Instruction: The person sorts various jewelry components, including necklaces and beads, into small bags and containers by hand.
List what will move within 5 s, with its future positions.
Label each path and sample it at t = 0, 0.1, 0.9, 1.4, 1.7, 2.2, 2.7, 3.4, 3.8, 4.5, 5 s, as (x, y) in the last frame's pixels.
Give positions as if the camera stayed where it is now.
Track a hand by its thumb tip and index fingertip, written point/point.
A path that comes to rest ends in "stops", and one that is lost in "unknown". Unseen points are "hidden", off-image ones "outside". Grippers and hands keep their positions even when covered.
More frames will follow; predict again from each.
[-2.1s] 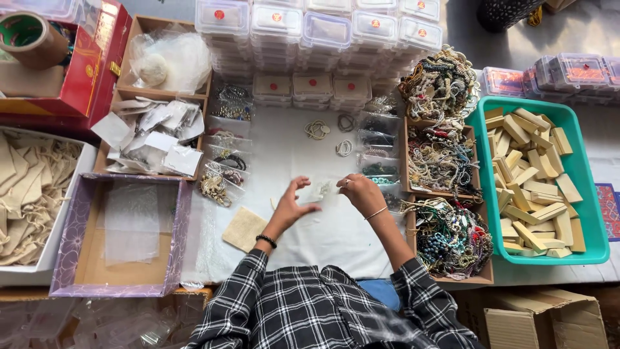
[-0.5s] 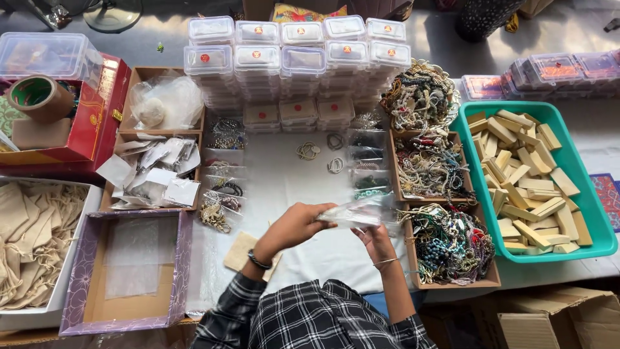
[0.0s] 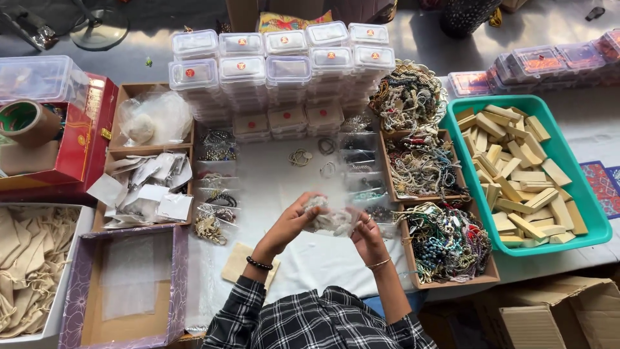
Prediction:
clear plastic bag of pale beaded jewelry: (331, 219) (331, 219) (328, 217) (312, 219) (308, 220) (310, 216) (307, 219) stops
left hand: (323, 212)/(327, 197) (316, 211)/(325, 202) (313, 213)/(312, 210) (291, 231)/(291, 227) (292, 244)/(297, 238) (295, 238)/(291, 237) (298, 245)/(298, 239) (292, 244)/(294, 240) (307, 243)/(300, 241) (302, 245)/(298, 240) (294, 248)/(296, 243)
right hand: (358, 224)/(346, 206) (360, 226)/(348, 207) (344, 216)/(342, 212) (336, 239)/(333, 235) (335, 245)/(329, 240) (338, 232)/(345, 228) (329, 245)/(329, 237) (327, 238)/(329, 233) (321, 237)/(328, 233) (314, 244)/(330, 233) (331, 239)/(328, 235)

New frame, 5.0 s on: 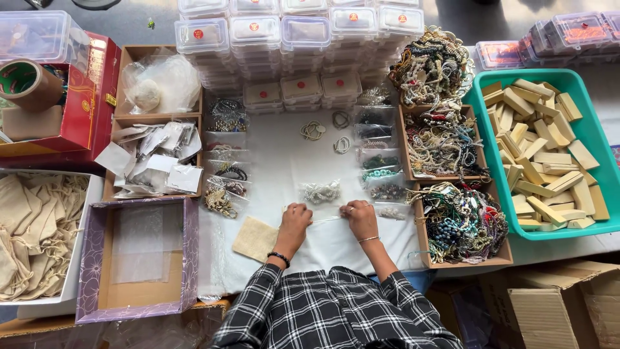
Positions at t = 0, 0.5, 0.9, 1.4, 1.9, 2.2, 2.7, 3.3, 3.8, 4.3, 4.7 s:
clear plastic bag of pale beaded jewelry: (321, 196) (322, 194) (320, 201) (330, 200) (353, 206) (399, 216) (405, 219) stops
beige cloth drawstring pouch: (256, 239) (256, 239) (256, 239) (256, 239) (256, 239) (256, 239) (256, 239) (279, 208) (302, 194) stops
left hand: (308, 221)/(310, 215) (307, 218)/(310, 211) (305, 203)/(304, 201) (319, 210)/(314, 197) (333, 209)/(329, 204) (380, 216)/(376, 206) (306, 234)/(296, 214) (298, 211)/(290, 205) (324, 207)/(318, 195) (317, 204)/(314, 198) (316, 203)/(314, 198)
right hand: (345, 212)/(342, 208) (341, 219)/(339, 207) (338, 199)/(340, 196) (338, 195)/(341, 194) (375, 224)/(371, 224) (390, 248)/(383, 247) (393, 248)/(389, 247) (380, 249)/(377, 248) (350, 156)/(345, 150) (338, 149)/(342, 132) (333, 145)/(328, 131)

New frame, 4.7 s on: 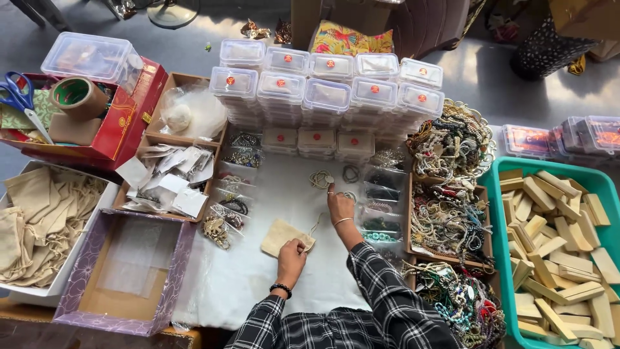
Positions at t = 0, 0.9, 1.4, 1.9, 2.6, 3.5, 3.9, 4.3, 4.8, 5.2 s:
beige cloth drawstring pouch: (287, 239) (336, 231) (339, 233) (342, 235) (346, 238) (346, 253) (343, 255) (345, 253) (344, 253) (345, 261)
white beaded bracelet: (347, 197) (344, 227) (351, 229) (347, 231) hidden hidden hidden hidden hidden hidden
left hand: (305, 253)/(303, 247) (335, 231)/(331, 228) (334, 235)/(331, 230) (338, 237)/(334, 232) (339, 239)/(337, 233) (321, 239)/(343, 238) (336, 244)/(344, 236) (334, 239)/(344, 238) (329, 237)/(341, 234) (332, 254)/(338, 237)
right hand: (336, 197)/(334, 183) (351, 227)/(352, 219) (352, 229)/(353, 218) (352, 230)/(353, 220) (359, 232)/(354, 221) (362, 243)/(357, 235) (369, 253)/(354, 240) (354, 252)/(352, 238) (360, 257)/(348, 251) (363, 263)/(352, 251)

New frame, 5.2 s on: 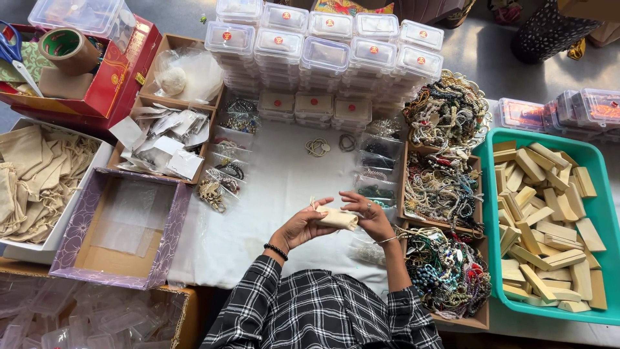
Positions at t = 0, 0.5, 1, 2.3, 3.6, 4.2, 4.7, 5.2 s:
beige cloth drawstring pouch: (336, 219) (327, 227) (318, 221) (336, 230) (319, 245) (310, 249) stops
small clear plastic box with red sticker: hidden hidden hidden hidden (61, 318) (303, 196) (315, 206) (314, 204)
left hand: (324, 212)/(330, 198) (318, 234)/(330, 243) (183, 316)/(164, 322) (98, 327)/(81, 313) (35, 322)/(5, 304) (288, 206)/(289, 193) (311, 209)/(302, 185) (308, 209)/(302, 183)
right hand: (354, 222)/(343, 209) (329, 220)/(326, 218) (320, 215)/(319, 213) (337, 225)/(343, 225) (324, 242)/(323, 239) (315, 246)/(315, 244) (314, 251)/(314, 251) (311, 251)/(311, 249)

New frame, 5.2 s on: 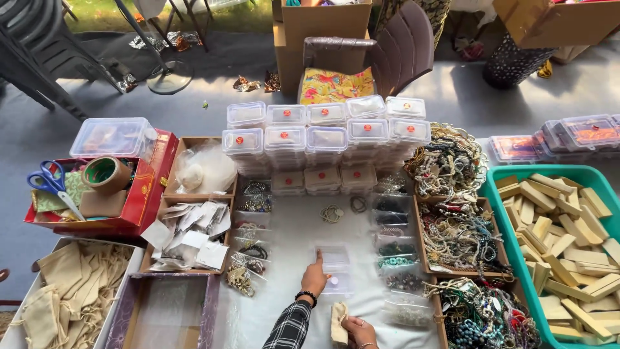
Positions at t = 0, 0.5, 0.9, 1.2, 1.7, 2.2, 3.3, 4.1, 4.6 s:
beige cloth drawstring pouch: (339, 323) (339, 317) (344, 321) (343, 324) (337, 335) (317, 285) (326, 284) (324, 282) (326, 278)
small clear plastic box with red sticker: (334, 269) (334, 270) (335, 283) (333, 283) (327, 298) (319, 301) (329, 300) (324, 299) (324, 280)
left hand: (330, 276)/(318, 249) (331, 275)/(317, 250) (332, 287)/(316, 261) (331, 291)/(315, 265) (320, 304)/(310, 274) (320, 306)/(302, 279) (322, 305)/(326, 278) (306, 303)/(322, 288) (314, 285)/(310, 260)
right hand: (342, 320)/(341, 318) (343, 315)/(342, 314) (347, 319)/(344, 317) (347, 322)/(345, 321) (337, 331)/(330, 327) (323, 280)/(320, 271) (344, 289)/(346, 284) (356, 302)/(334, 289) (342, 287)/(341, 259)

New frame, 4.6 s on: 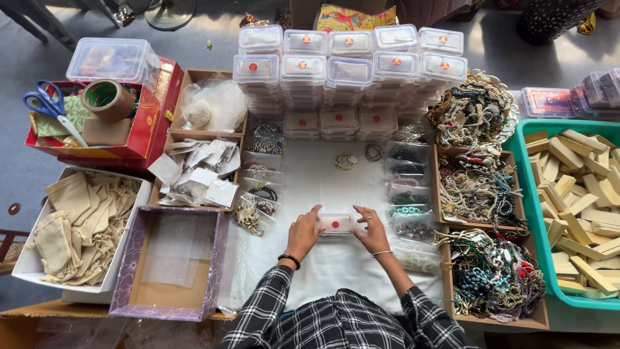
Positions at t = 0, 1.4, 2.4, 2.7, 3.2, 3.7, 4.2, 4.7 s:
beige cloth drawstring pouch: (335, 224) (293, 151) hidden hidden hidden hidden hidden hidden
small clear plastic box with red sticker: (335, 224) (294, 149) (301, 112) stops
left hand: (323, 230)/(320, 206) (291, 163)/(292, 165) (304, 137)/(303, 136) (318, 218)/(322, 201) (317, 235)/(321, 218) (312, 237)/(313, 221) stops
right hand: (351, 233)/(352, 206) (350, 180)/(347, 195) (347, 177)/(343, 192) (350, 181)/(347, 195) (371, 202)/(370, 199) (460, 192)/(457, 181) (462, 170)/(468, 172) (508, 140)/(511, 136)

